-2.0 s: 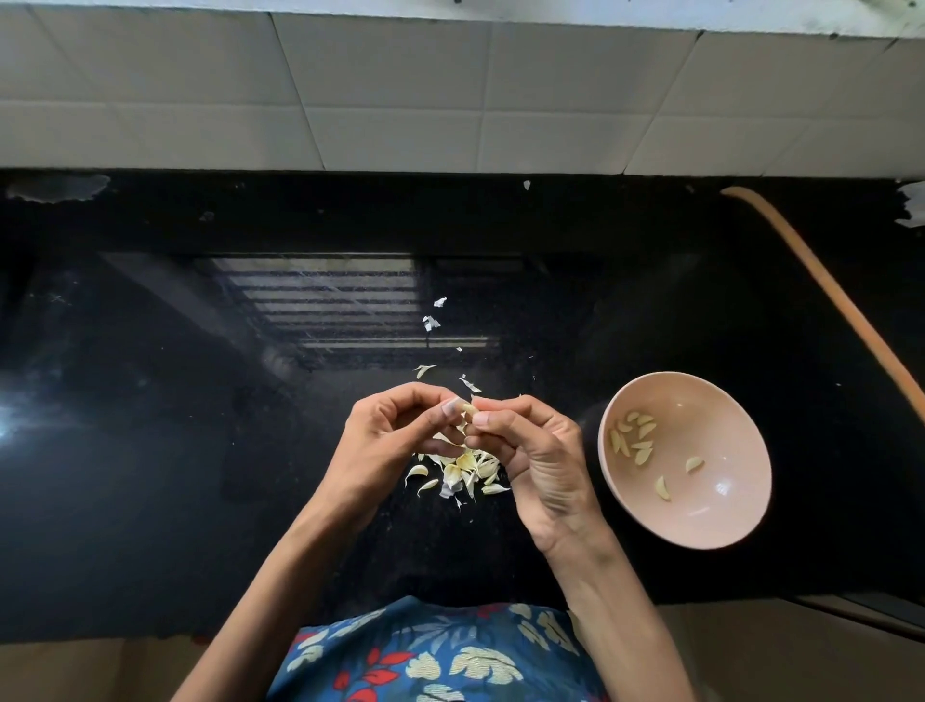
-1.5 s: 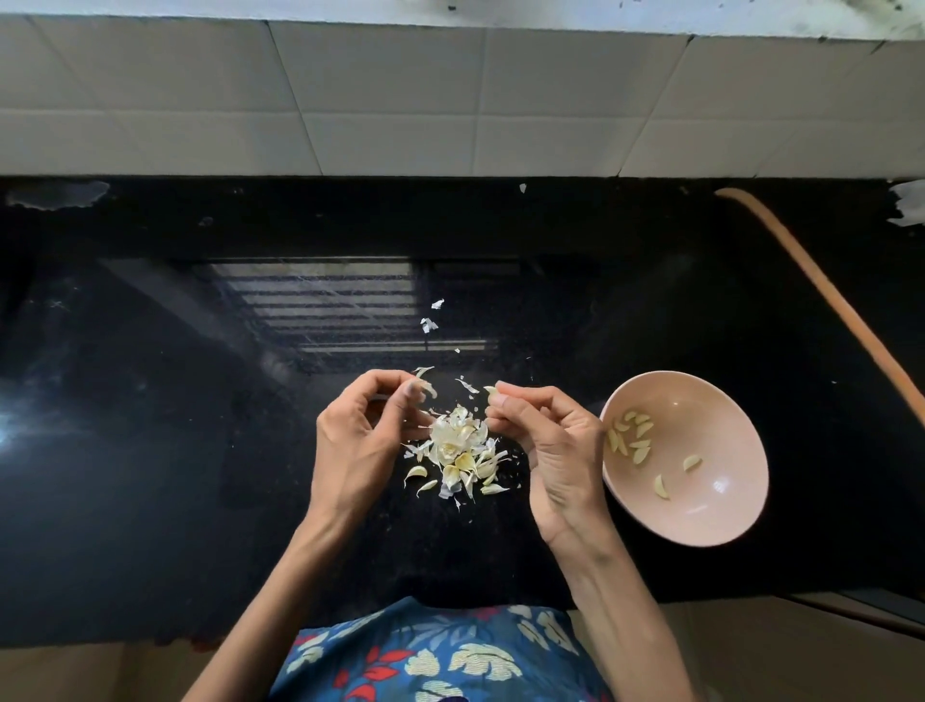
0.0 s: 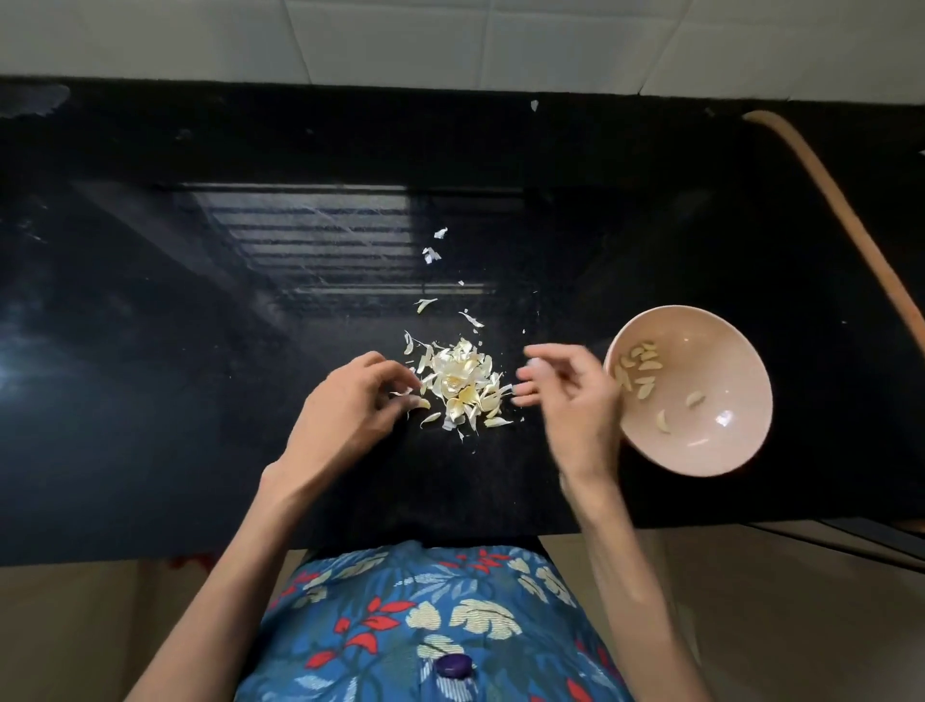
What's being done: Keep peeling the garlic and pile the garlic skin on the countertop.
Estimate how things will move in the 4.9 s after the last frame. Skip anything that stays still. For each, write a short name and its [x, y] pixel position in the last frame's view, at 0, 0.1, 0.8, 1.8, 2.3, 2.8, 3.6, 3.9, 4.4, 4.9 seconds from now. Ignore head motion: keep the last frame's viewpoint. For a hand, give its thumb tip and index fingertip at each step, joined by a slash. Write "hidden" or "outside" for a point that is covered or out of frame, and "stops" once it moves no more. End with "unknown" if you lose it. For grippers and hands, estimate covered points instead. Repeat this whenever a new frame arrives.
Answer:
garlic clove: [418, 402] [419, 411] [439, 377] [453, 376] [451, 428] hidden hidden [455, 410] [472, 348] [461, 320]
left hand: [421, 399]/[423, 391] [434, 409]/[428, 402] [442, 371]/[441, 367] [455, 387]/[449, 369] [409, 352]/[413, 352] [411, 348]/[420, 350] [412, 347]/[421, 347] [439, 397]/[451, 392] [465, 349]/[474, 354] [451, 326]/[461, 329]
right hand: [537, 364]/[530, 353] [480, 383]/[474, 375] [448, 380]/[449, 363] [464, 377]/[456, 359] [446, 434]/[453, 422] [450, 456]/[458, 460] [443, 448]/[453, 452] [462, 413]/[464, 417] [484, 359]/[480, 348] [468, 342]/[472, 323]

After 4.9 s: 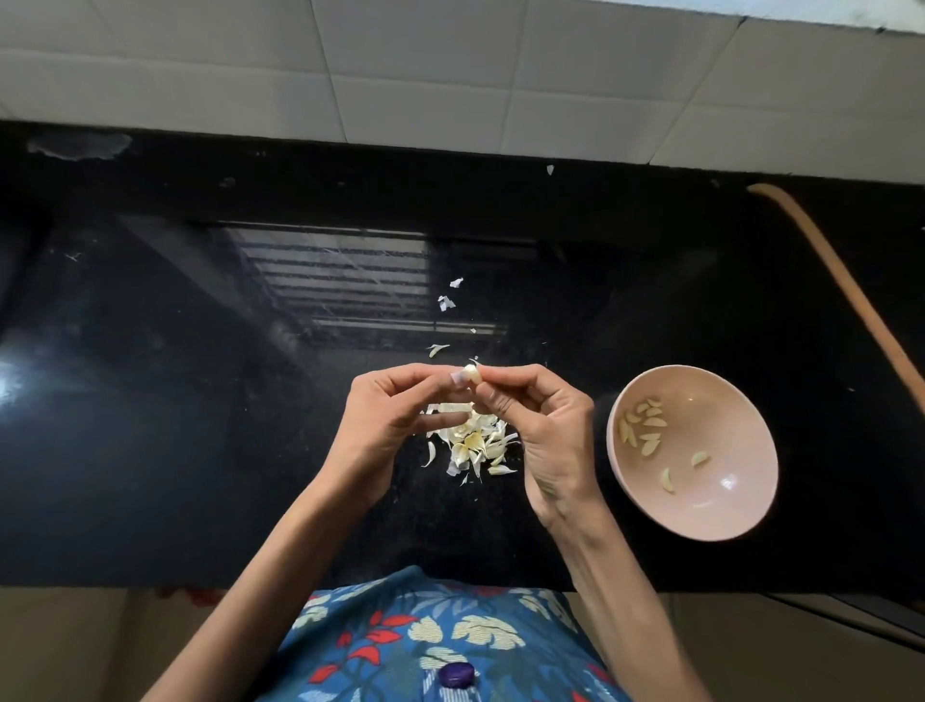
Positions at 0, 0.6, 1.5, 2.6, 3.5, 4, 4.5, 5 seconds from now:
left hand: [461, 378]/[471, 379] [459, 379]/[467, 385] [475, 371]/[473, 365] [465, 378]/[465, 376] [443, 369]/[446, 369] [460, 370]/[459, 365] stops
right hand: [476, 393]/[481, 375] [472, 390]/[477, 373] [485, 370]/[496, 343] [479, 368]/[473, 371] [485, 366]/[472, 360] [477, 379]/[475, 366] stops

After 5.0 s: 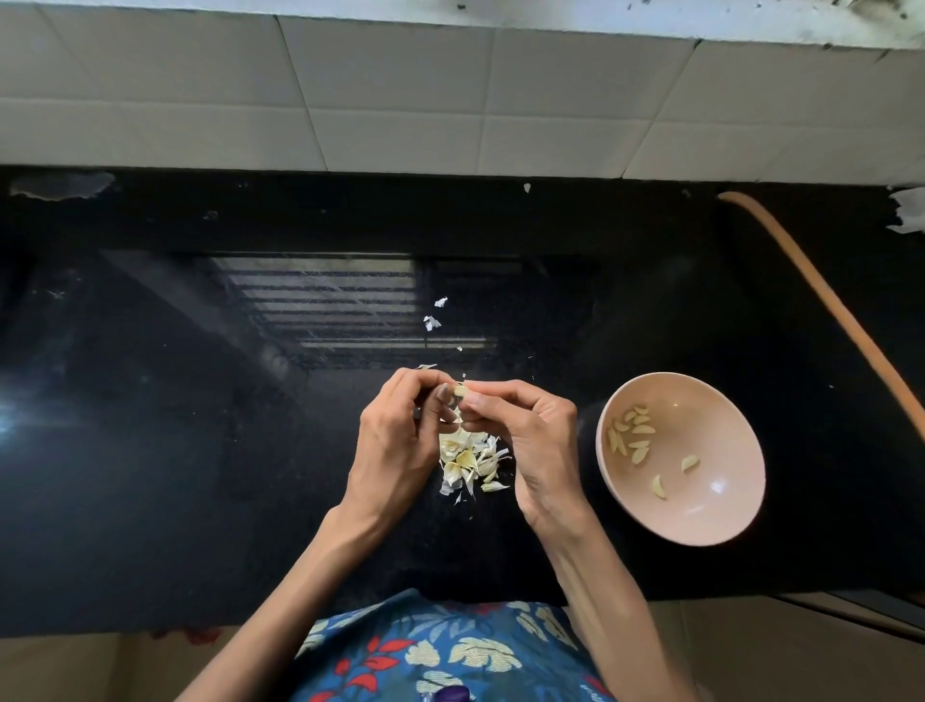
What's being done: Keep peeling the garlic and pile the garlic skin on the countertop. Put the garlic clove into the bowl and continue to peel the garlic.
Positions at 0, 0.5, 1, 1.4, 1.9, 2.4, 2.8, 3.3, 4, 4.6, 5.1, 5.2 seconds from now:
garlic clove: [460, 391] [460, 393] [455, 398] [446, 403] [449, 405] [447, 407] [446, 412] [445, 413] [494, 424] [643, 437] [681, 452] [681, 452]
left hand: [440, 387]/[445, 384] [438, 387]/[451, 380] [446, 396]/[455, 402] [439, 403]/[448, 414] [441, 403]/[448, 417] [439, 406]/[446, 418] [441, 423]/[446, 413] [444, 424]/[442, 406] [425, 411]/[401, 403] [404, 436]/[399, 433] [415, 446]/[413, 446] [423, 454]/[409, 458]
right hand: [467, 399]/[464, 388] [471, 401]/[464, 388] [463, 401]/[466, 399] [479, 393]/[475, 400] [470, 404]/[469, 410] [478, 392]/[475, 398] [476, 381]/[491, 330] [451, 402]/[446, 399] [492, 429]/[494, 421] [656, 427]/[650, 411] [533, 451]/[529, 442] [512, 453]/[508, 446]

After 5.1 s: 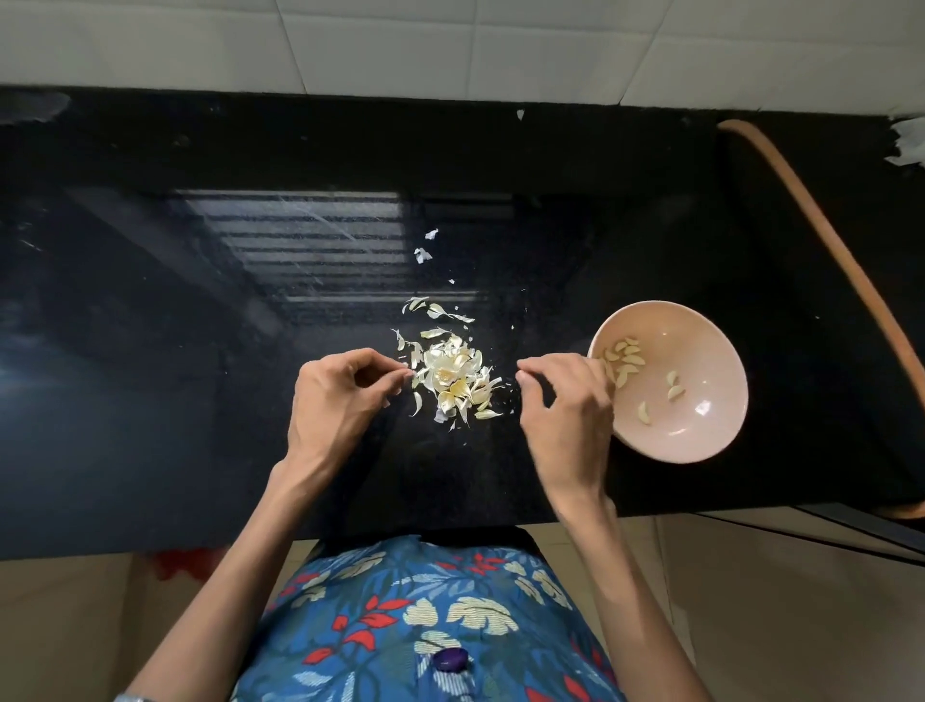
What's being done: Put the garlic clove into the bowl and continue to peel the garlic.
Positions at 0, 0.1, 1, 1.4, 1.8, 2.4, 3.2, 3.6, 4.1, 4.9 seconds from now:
garlic clove: hidden hidden [451, 368] [461, 361] [477, 386] [457, 423] hidden hidden hidden [464, 344]
unpeeled garlic clove: hidden hidden hidden [445, 357] [422, 393] [428, 398] stops
left hand: [410, 372]/[408, 372] [417, 379]/[404, 383] [453, 380]/[447, 376] [442, 358]/[452, 367] [423, 390]/[420, 393] [415, 363]/[421, 341] [388, 333]/[399, 317] [390, 333]/[401, 322] [394, 337]/[406, 325] [459, 352]/[465, 347]
right hand: [527, 375]/[523, 367] [506, 377]/[502, 371] [454, 373]/[453, 359] [465, 362]/[460, 353] [476, 391]/[475, 384] [458, 432]/[458, 416] [447, 451]/[447, 453] [459, 455]/[448, 455] [447, 452]/[443, 449] [473, 357]/[467, 342]

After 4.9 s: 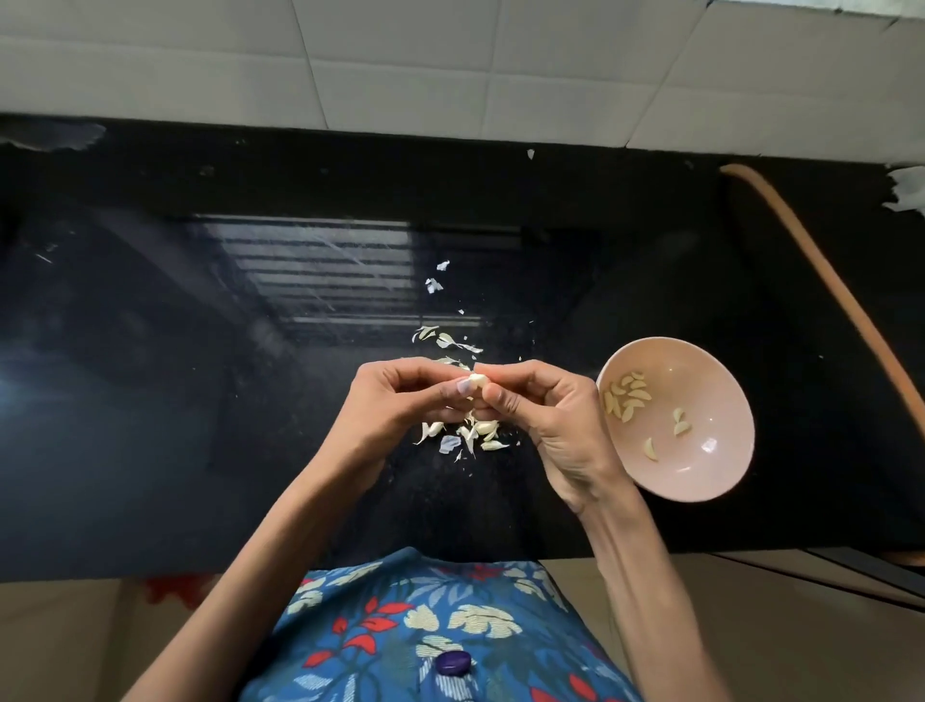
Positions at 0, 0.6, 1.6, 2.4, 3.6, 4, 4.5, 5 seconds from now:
garlic clove: [476, 381] [486, 351] [477, 320] [465, 312] [476, 302] [483, 309] stops
left hand: [471, 388]/[476, 384] [482, 348]/[477, 356] [469, 320]/[471, 330] [442, 302]/[452, 315] [468, 301]/[471, 311] [477, 315]/[478, 313] [478, 320]/[472, 314] [471, 317]/[481, 314]
right hand: [485, 394]/[479, 379] [486, 355]/[491, 351] [488, 316]/[483, 313] [477, 309]/[473, 304] [476, 313]/[477, 298] [492, 308]/[491, 320] [482, 315]/[484, 314] [497, 319]/[490, 316]

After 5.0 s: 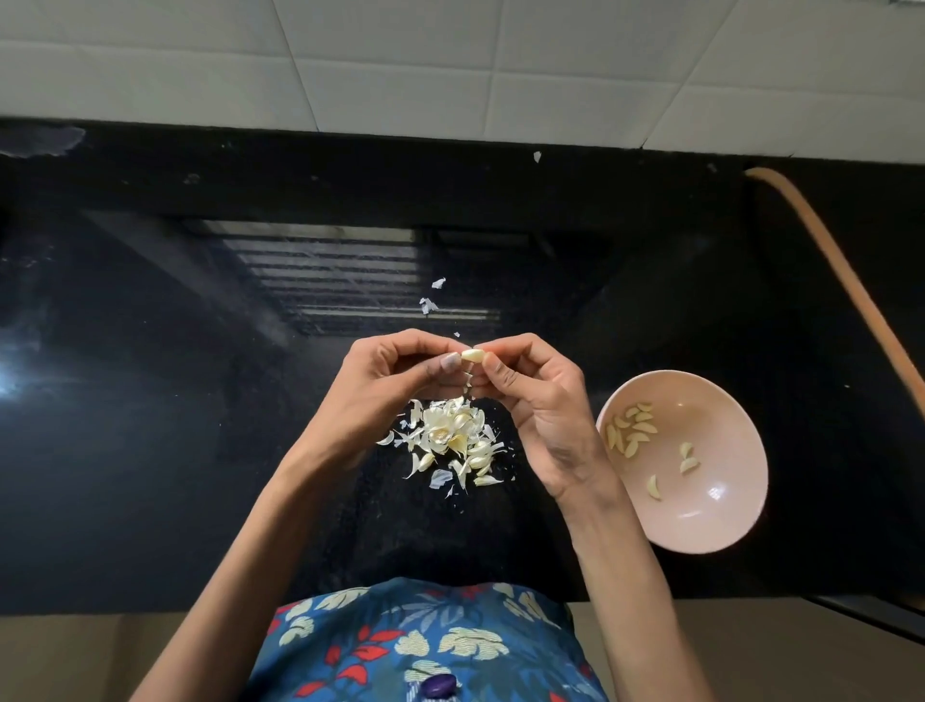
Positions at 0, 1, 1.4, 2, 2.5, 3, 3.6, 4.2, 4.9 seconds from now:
garlic clove: [473, 355] [469, 360] [469, 368] [476, 354] [496, 331] [490, 331] [503, 345] [492, 347] [485, 342]
left hand: [457, 361]/[469, 354] [463, 362]/[470, 359] [460, 367]/[461, 363] [459, 346]/[457, 358] [450, 323]/[438, 333] [478, 342]/[482, 336] [487, 362]/[497, 361] [483, 351]/[488, 358] [476, 343]/[475, 354]
right hand: [486, 363]/[479, 357] [468, 370]/[475, 352] [471, 374]/[472, 350] [478, 366]/[477, 340] [495, 346]/[494, 319] [489, 347]/[496, 339] [507, 352]/[516, 350] [489, 371]/[504, 354] [488, 354]/[493, 344]

